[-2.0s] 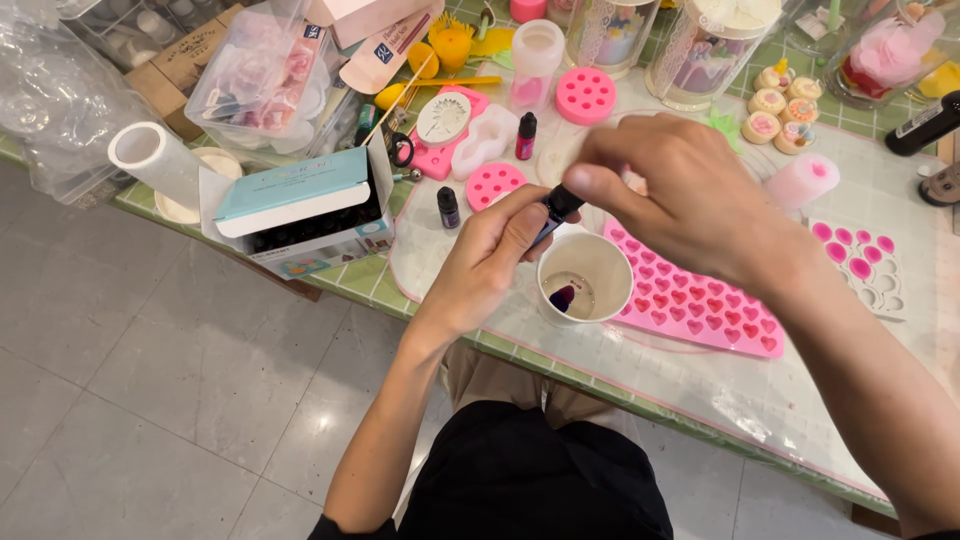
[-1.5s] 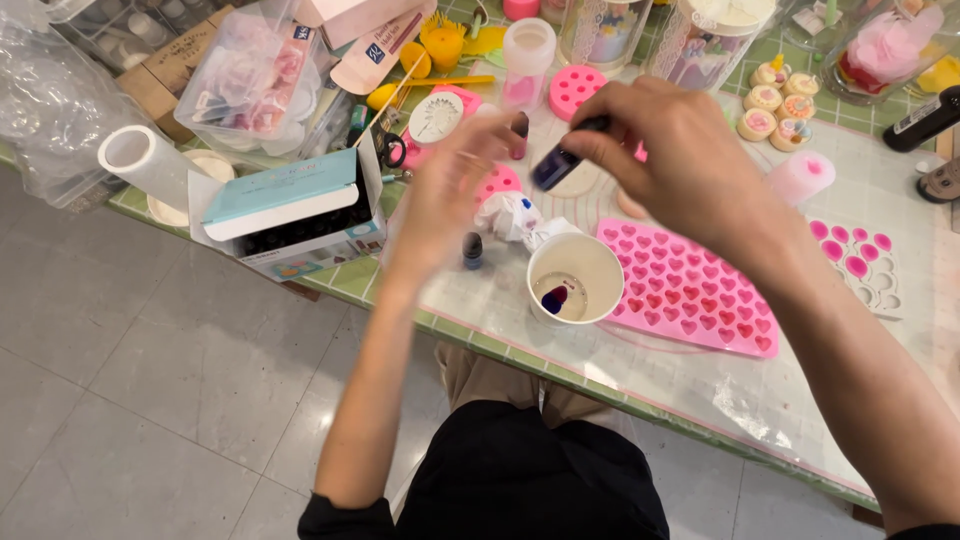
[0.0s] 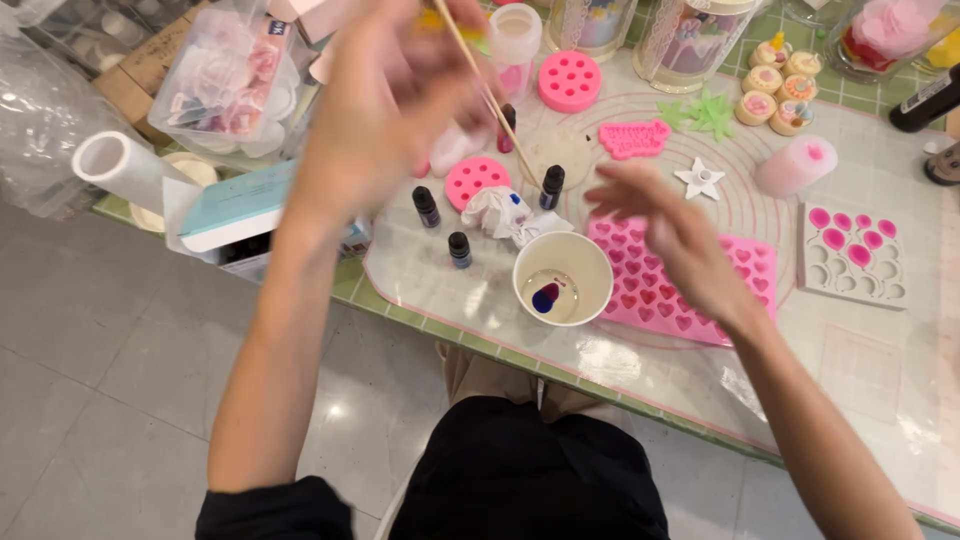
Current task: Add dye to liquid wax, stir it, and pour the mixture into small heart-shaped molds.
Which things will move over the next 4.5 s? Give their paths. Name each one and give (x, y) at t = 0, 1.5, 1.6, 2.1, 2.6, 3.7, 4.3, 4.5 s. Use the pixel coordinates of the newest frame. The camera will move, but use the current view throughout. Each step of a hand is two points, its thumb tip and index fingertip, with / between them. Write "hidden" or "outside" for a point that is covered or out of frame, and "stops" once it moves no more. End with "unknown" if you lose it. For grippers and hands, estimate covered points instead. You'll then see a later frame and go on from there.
wooden stirring stick: (486, 90) (531, 260) (533, 257) (520, 238) (529, 256) (519, 271) (524, 278) (521, 278)
paper cup: (562, 279) (563, 299) stops
left hand: (475, 78)/(472, 45) (552, 281)/(540, 281) (551, 276)/(539, 276) (545, 267)/(530, 265) (546, 273)/(532, 273) (551, 278)/(537, 281) (539, 296)/(534, 300) (543, 291)/(535, 298)
right hand: (614, 208)/(602, 169) (555, 335)/(558, 258) stops

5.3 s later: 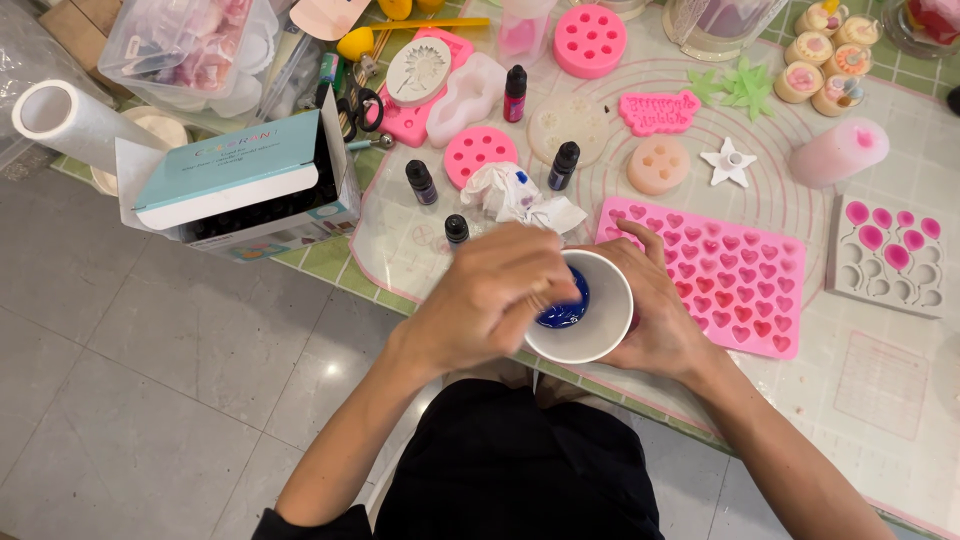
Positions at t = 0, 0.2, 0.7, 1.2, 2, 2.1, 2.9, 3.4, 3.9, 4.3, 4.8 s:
blue dye bottle: (559, 177) (559, 177) (559, 177) (559, 177) (559, 177) (559, 177) (556, 161) (585, 182) (531, 219) (529, 224) (553, 283)
black bottle cap: (567, 154) (567, 154) (567, 154) (567, 154) (567, 154) (567, 154) (577, 137) (653, 137) (593, 204) (584, 206) (628, 284)
wooden stirring stick: (542, 303) hidden hidden hidden (560, 263) (553, 254) (514, 233) (525, 223) stops
paper cup: (576, 306) (575, 307) (557, 323) (560, 315) (581, 280) stops
left hand: (570, 300)/(557, 298) (577, 304)/(558, 297) (565, 322)/(547, 317) (554, 311)/(538, 309) (575, 275)/(567, 270) (572, 264)/(564, 260) (542, 241)/(543, 234) (595, 243)/(531, 148) (551, 233)/(547, 201) (544, 240)/(549, 223) (548, 244)/(555, 322)
right hand: (568, 342)/(572, 258) (566, 341)/(572, 258) (556, 345)/(559, 264) (559, 344)/(565, 259) (563, 338)/(576, 255) (567, 344)/(579, 248) (587, 163)/(574, 134) (669, 175)/(650, 113) (597, 225)/(599, 179) (594, 232)/(587, 194) (623, 291)/(613, 290)

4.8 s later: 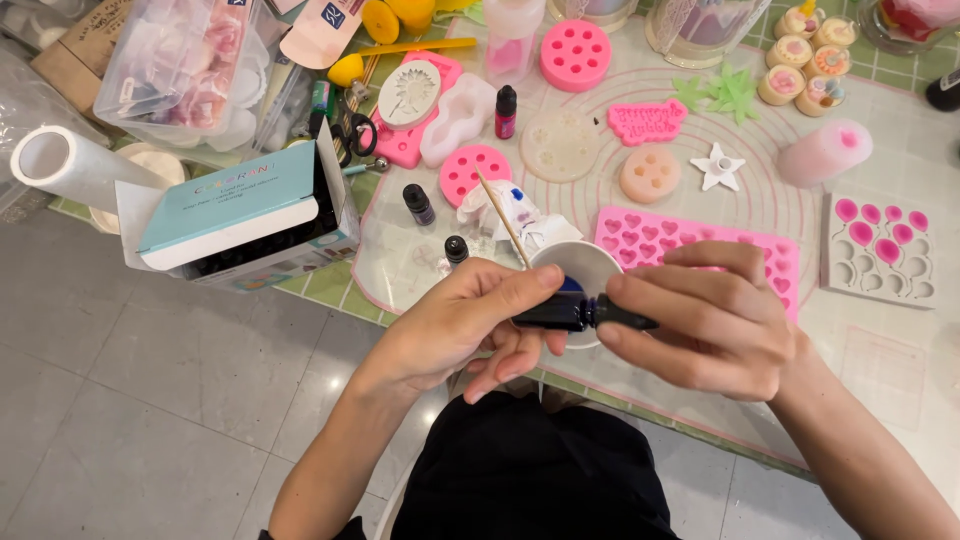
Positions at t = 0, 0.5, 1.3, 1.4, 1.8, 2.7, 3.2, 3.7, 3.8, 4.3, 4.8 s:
blue dye bottle: (550, 312) (549, 276) (541, 245) (550, 241) (531, 257) (566, 273) (563, 275) (566, 278) (564, 271) (538, 271) (524, 284)
black bottle cap: (622, 314) (623, 274) (658, 219) (653, 222) (635, 235) (633, 243) (633, 248) (635, 246) (632, 246) (607, 265) (593, 277)
left hand: (543, 270)/(553, 345) (562, 276)/(572, 268) (558, 274)/(562, 217) (576, 273)/(566, 226) (564, 276)/(541, 254) (597, 292)/(571, 265) (596, 295)/(570, 268) (598, 296)/(568, 271) (591, 294)/(570, 262) (550, 289)/(547, 244) (549, 299)/(542, 252)
right hand: (618, 313)/(609, 315) (618, 290)/(622, 249) (657, 229)/(657, 198) (652, 228)/(650, 198) (634, 243)/(628, 217) (634, 253)/(628, 227) (633, 258)/(629, 232) (635, 258)/(631, 229) (635, 258)/(631, 226) (609, 283)/(614, 235) (619, 277)/(608, 218)

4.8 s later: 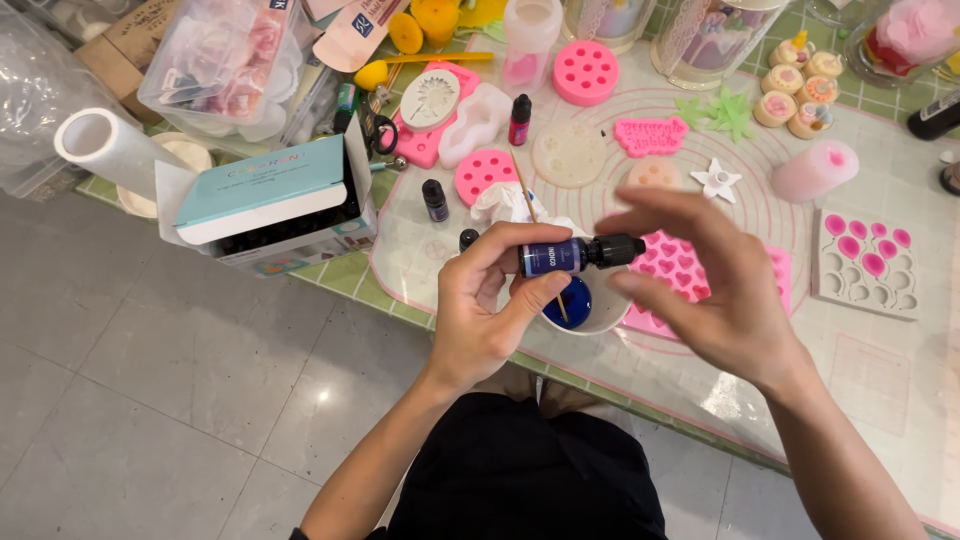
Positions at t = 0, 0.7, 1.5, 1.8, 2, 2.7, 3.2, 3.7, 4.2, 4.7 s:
blue dye bottle: (552, 256) (548, 259) (561, 296) (557, 288) (554, 285) (562, 269) (581, 275) (402, 246) hidden hidden
black bottle cap: (617, 249) (610, 247) (614, 272) (612, 266) (613, 263) (617, 251) (637, 261) (413, 248) hidden hidden
left hand: (565, 284)/(560, 240) (562, 286)/(546, 240) (581, 316)/(560, 281) (579, 307)/(558, 272) (578, 306)/(555, 270) (566, 293)/(563, 239) (581, 295)/(579, 249) (430, 261)/(394, 231) (422, 235)/(391, 162) (446, 238)/(434, 198)
right hand: (632, 262)/(622, 209) (618, 275)/(615, 227) (628, 294)/(619, 254) (624, 289)/(617, 248) (618, 286)/(615, 242) (627, 301)/(628, 215) (621, 296)/(639, 273) (598, 371)/(627, 211) (593, 351)/(608, 246) (590, 355)/(600, 253)

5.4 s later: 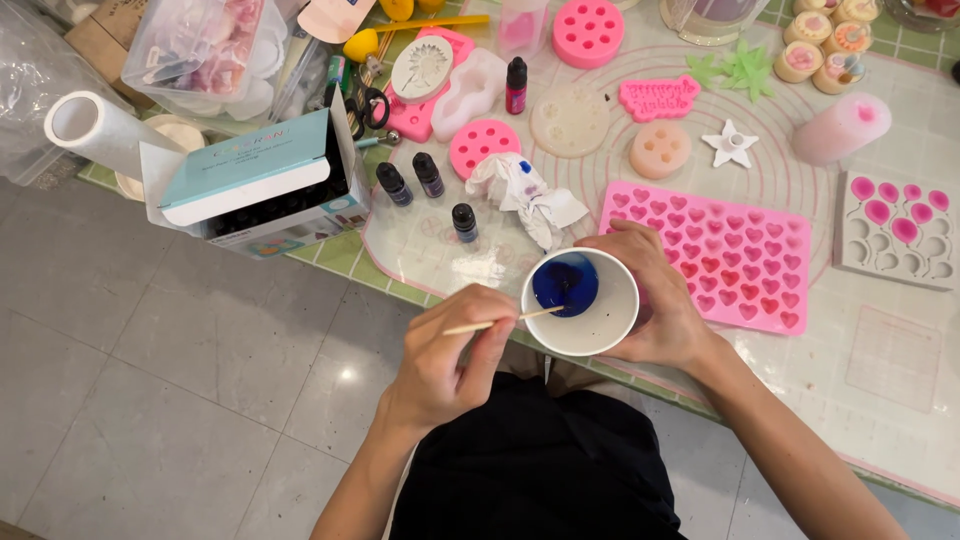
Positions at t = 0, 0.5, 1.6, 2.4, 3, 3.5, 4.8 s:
wooden stirring stick: (502, 320) (498, 337) (523, 305) (523, 294) (530, 297) (537, 283) (581, 287)
left hand: (507, 312)/(506, 313) (509, 330)/(507, 333) (525, 297)/(521, 302) (533, 282)/(526, 290) (539, 288)/(534, 295) (537, 277)/(530, 284) (578, 275)/(574, 278)

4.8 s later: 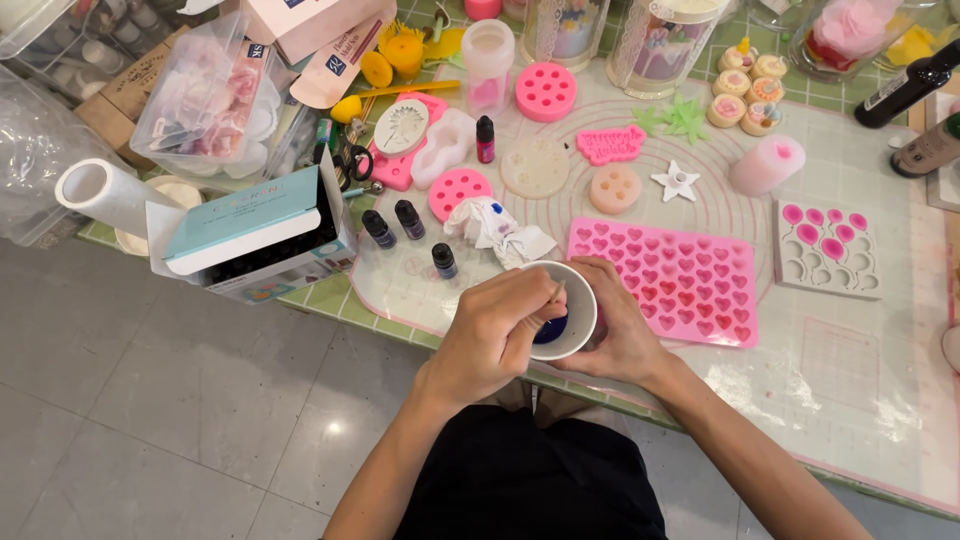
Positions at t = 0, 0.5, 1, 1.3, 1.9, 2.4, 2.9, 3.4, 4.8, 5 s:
wooden stirring stick: (550, 303) (529, 298) (515, 296) (503, 301) (486, 319) (507, 332) (537, 335) (516, 340) (479, 277) (479, 277)
paper cup: (549, 310) (548, 312) (550, 313) (546, 325) (544, 329) (572, 305) (581, 294) (578, 298) (547, 284) (551, 275)
left hand: (550, 296)/(547, 299) (537, 285)/(528, 294) (526, 287)/(520, 296) (510, 296)/(504, 303) (492, 318)/(489, 317) (512, 330)/(509, 331) (537, 337)/(542, 327) (517, 338)/(522, 332) (436, 292)/(431, 260) (397, 251)/(386, 224)
right hand: (553, 359)/(561, 272) (554, 362)/(560, 273) (553, 361)/(563, 272) (545, 370)/(559, 277) (538, 362)/(554, 283) (547, 335)/(592, 265) (549, 332)/(601, 256) (543, 342)/(595, 261) (539, 339)/(572, 244) (539, 330)/(577, 239)

